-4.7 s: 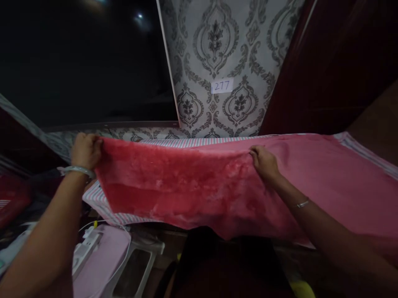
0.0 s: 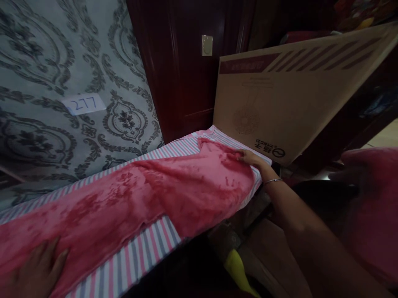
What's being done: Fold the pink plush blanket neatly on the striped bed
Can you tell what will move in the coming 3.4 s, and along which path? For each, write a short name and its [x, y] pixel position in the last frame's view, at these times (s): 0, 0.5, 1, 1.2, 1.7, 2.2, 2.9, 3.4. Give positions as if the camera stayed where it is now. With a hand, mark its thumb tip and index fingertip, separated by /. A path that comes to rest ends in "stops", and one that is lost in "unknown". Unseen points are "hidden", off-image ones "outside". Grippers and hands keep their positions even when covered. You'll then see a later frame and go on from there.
pink plush blanket: [140, 199] [136, 199] [117, 212] [128, 221] [112, 225] [91, 236] [91, 235] [88, 232]
right hand: [235, 159]/[231, 155] [237, 118]/[235, 118] [182, 99]/[180, 92] [173, 121]/[171, 115] [152, 135]/[154, 134] [191, 235]/[186, 209] [192, 236]/[186, 209] [211, 182]/[203, 177]

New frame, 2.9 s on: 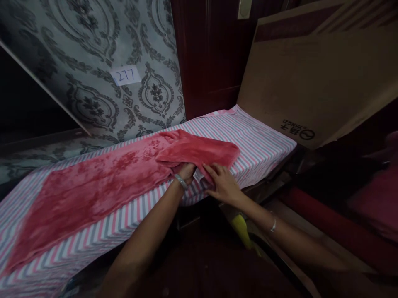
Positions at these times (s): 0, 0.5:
right hand: [207, 188]/[204, 167] [228, 147]/[221, 143]

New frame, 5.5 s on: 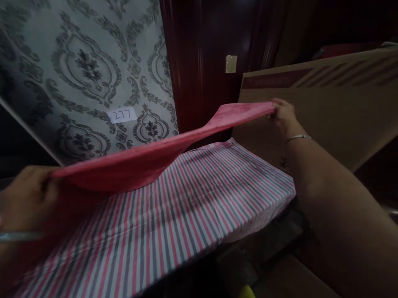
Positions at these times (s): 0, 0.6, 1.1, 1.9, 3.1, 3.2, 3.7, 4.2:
pink plush blanket: [118, 170] [139, 200] [168, 194] [203, 190] [206, 188] [204, 185] [199, 186] [199, 185]
right hand: [271, 107]/[271, 100] [275, 160]/[273, 159] [276, 167]/[275, 168] [280, 167]/[278, 167] stops

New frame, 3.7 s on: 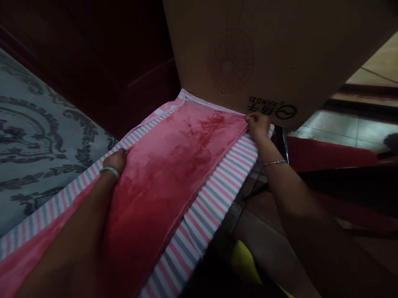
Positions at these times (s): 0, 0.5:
left hand: [126, 151]/[124, 154] [132, 143]/[130, 151]

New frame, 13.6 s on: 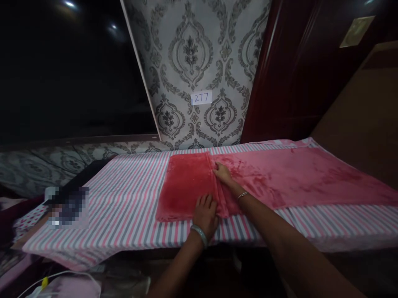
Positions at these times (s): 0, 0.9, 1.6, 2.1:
left hand: [212, 214]/[217, 203] [220, 213]/[223, 200] [186, 156]/[184, 152] [189, 162]/[184, 157]
right hand: [214, 168]/[212, 159] [204, 171]/[204, 161] [196, 155]/[197, 150] [201, 159]/[205, 155]

